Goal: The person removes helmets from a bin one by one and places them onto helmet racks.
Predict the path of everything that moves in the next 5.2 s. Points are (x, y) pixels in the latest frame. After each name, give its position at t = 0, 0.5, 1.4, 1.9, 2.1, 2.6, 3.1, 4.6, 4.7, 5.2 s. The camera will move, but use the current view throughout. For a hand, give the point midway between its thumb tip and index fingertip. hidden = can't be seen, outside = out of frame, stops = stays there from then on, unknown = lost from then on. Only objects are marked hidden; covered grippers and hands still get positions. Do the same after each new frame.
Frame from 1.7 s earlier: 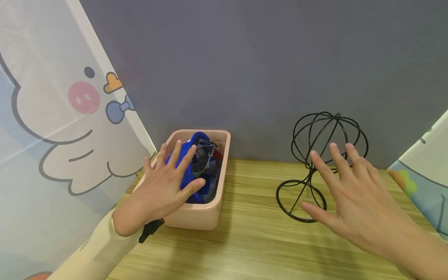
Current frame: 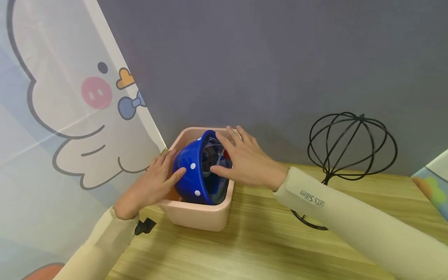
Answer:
blue safety helmet: (199, 168) (198, 171) (199, 168) (204, 165) stops
left hand: (177, 160) (179, 163) (179, 165) (179, 165) (179, 164) (180, 164) (177, 163) (181, 168) stops
right hand: (214, 151) (185, 152) (193, 155) (207, 151) (212, 151) (217, 156) (217, 161) (216, 170) (216, 170) (218, 167)

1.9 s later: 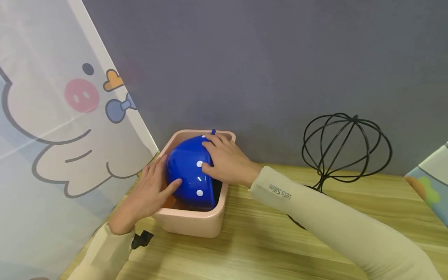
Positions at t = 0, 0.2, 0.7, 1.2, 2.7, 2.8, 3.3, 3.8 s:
right hand: (199, 154) (204, 154) (209, 159) (209, 164) (208, 175) (208, 175) (210, 171) (209, 153)

